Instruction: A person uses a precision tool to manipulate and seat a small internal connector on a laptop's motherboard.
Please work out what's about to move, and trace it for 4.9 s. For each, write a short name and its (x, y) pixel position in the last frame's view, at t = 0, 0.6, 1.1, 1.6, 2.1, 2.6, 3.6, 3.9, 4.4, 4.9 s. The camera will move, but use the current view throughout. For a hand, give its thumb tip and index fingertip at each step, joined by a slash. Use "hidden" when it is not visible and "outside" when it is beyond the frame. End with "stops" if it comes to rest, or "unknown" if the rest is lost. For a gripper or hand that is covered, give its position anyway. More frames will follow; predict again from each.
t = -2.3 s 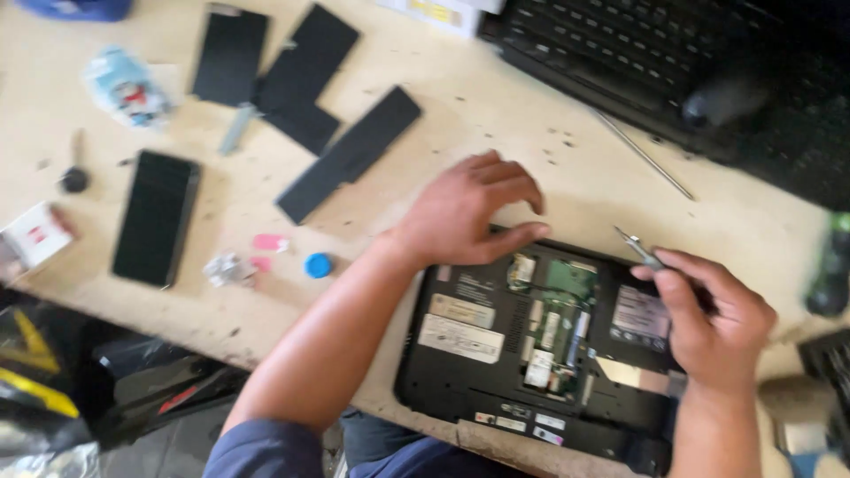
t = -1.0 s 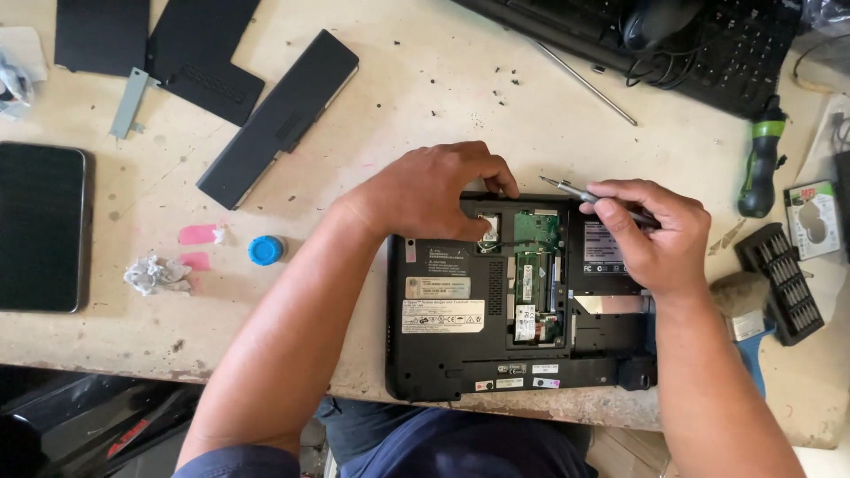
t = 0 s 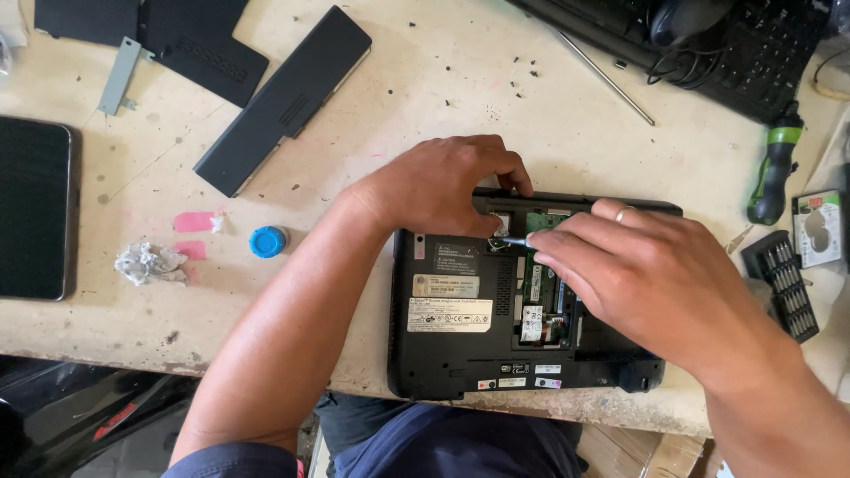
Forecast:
silver precision screwdriver: (529, 244) (507, 236) (539, 235) (587, 220) (567, 217) (637, 204) (608, 221) (604, 222) (559, 253) (540, 250)
small wired circuit card with white label: (499, 226) (499, 226) (499, 226) (499, 226) (499, 226) (499, 226) (500, 227) (498, 231) (498, 237) (517, 224)
left hand: (493, 224)/(524, 197) (485, 225)/(511, 196) (491, 227)/(522, 198) (487, 208)/(506, 209) (491, 210)/(497, 198) (495, 260)/(504, 219) (502, 250)/(501, 220) (500, 254)/(500, 224) (506, 251)/(497, 223) (509, 248)/(501, 192)
right hand: (558, 263)/(541, 241) (580, 242)/(527, 237) (572, 247)/(564, 240) (591, 245)/(592, 211) (545, 233)/(543, 207) (612, 221)/(602, 210) (602, 241)/(597, 230) (598, 242)/(590, 232) (558, 273)/(559, 252) (544, 263)/(541, 247)

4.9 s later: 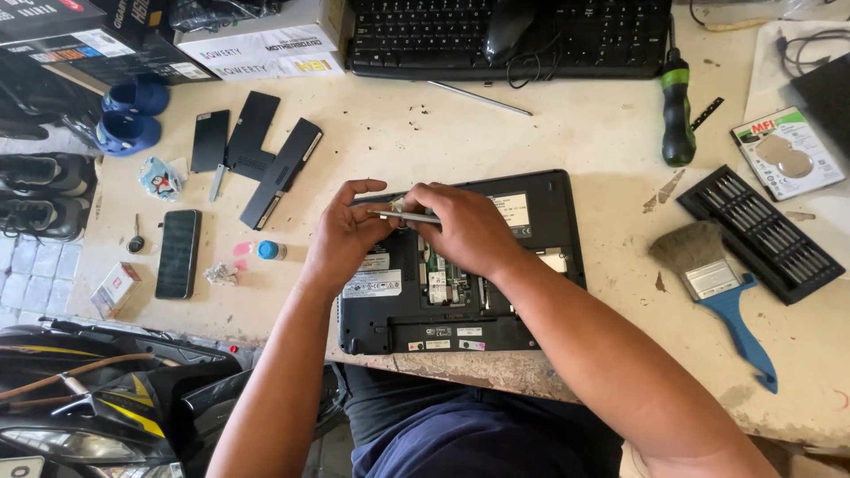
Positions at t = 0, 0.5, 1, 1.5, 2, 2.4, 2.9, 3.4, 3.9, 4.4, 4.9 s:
silver precision screwdriver: (406, 216) (400, 223) (499, 159) (593, 119) (556, 122) (545, 131) (566, 121) stops
left hand: (395, 223)/(384, 187) (396, 230)/(384, 184) (397, 215)/(397, 195) (398, 212)/(401, 195) (372, 210)/(387, 186) (389, 217)/(403, 190) (387, 220)/(404, 196) (385, 210)/(394, 199) (385, 201)/(387, 203) (391, 204)/(397, 207) (392, 204)/(398, 205)
right hand: (415, 227)/(407, 215) (409, 233)/(408, 222) (474, 159)/(477, 149) (583, 132)/(591, 127) (546, 123)/(542, 117) (531, 135)/(530, 133) (551, 127)/(555, 133) stops

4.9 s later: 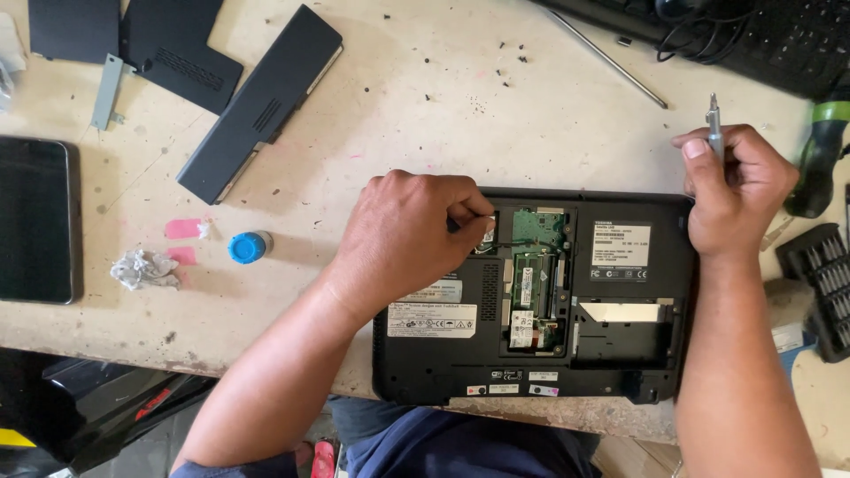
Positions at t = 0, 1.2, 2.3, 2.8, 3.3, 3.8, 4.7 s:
left hand: (480, 216)/(484, 216) (468, 218)/(487, 216) (464, 214)/(476, 216) (463, 210)/(477, 215) (459, 216)/(478, 217) stops

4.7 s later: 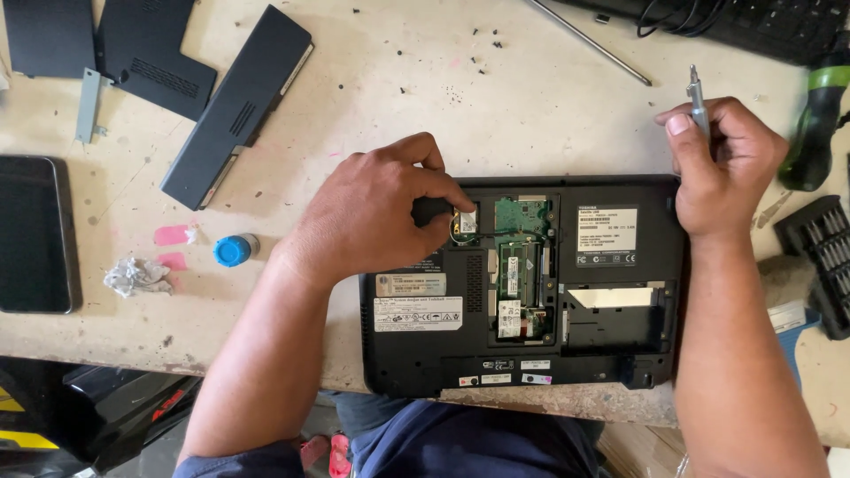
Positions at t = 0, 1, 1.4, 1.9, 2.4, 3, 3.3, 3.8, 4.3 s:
silver precision screwdriver: (699, 106) (701, 106) (717, 125) (727, 132) (712, 132) (706, 138) (704, 136) (704, 131) (709, 130)
left hand: (438, 212)/(472, 210) (452, 212)/(469, 215) (445, 207)/(469, 213) (448, 223)/(463, 224) (469, 244)/(452, 189) (467, 235)/(474, 194) stops
right hand: (679, 114)/(666, 124) (680, 115)/(669, 119) (693, 137)/(685, 138) (702, 145)/(691, 146) (688, 135)/(677, 138) (683, 142)/(675, 144) (682, 139)/(674, 143) (684, 135)/(671, 140) (689, 132)/(677, 137)

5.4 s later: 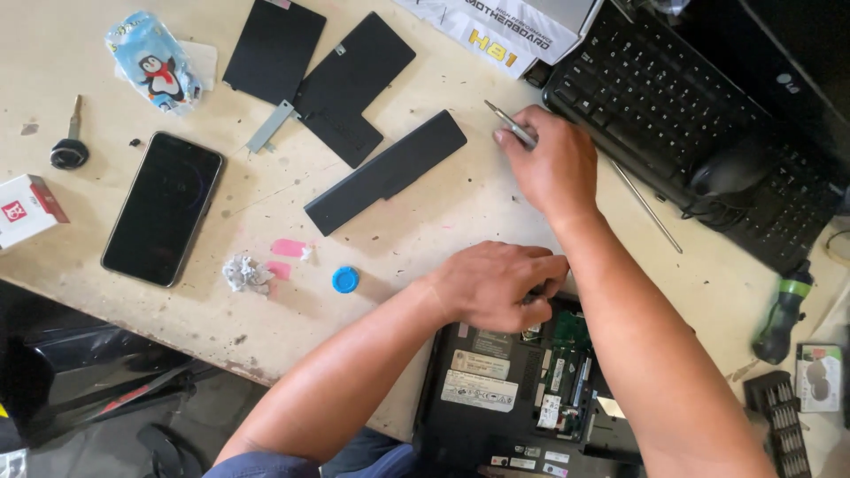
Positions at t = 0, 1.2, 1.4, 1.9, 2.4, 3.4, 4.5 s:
silver precision screwdriver: (514, 127) (644, 256) (637, 272) (626, 327) (624, 324) (586, 336) hidden
tiny screw: hidden (585, 245) (581, 259) (588, 284) (588, 288) hidden hidden
left hand: (542, 306)/(547, 297) (587, 248)/(597, 250) (585, 267)/(591, 265) (588, 275)/(593, 268) (580, 288)/(588, 277) (531, 327)/(544, 277) (527, 325)/(539, 270)
right hand: (499, 138)/(510, 133) (594, 245)/(591, 237) (583, 270)/(584, 260) (626, 339)/(630, 311) (632, 339)/(629, 321) (604, 350)/(584, 339) (581, 325)/(552, 302)

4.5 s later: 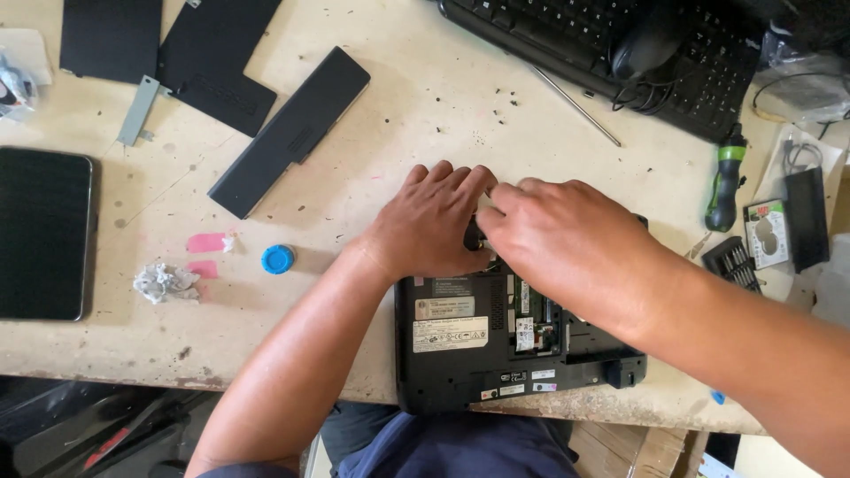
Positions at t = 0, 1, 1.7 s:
right hand: (537, 238)/(503, 223) (507, 242)/(520, 250) (516, 239)/(499, 232)

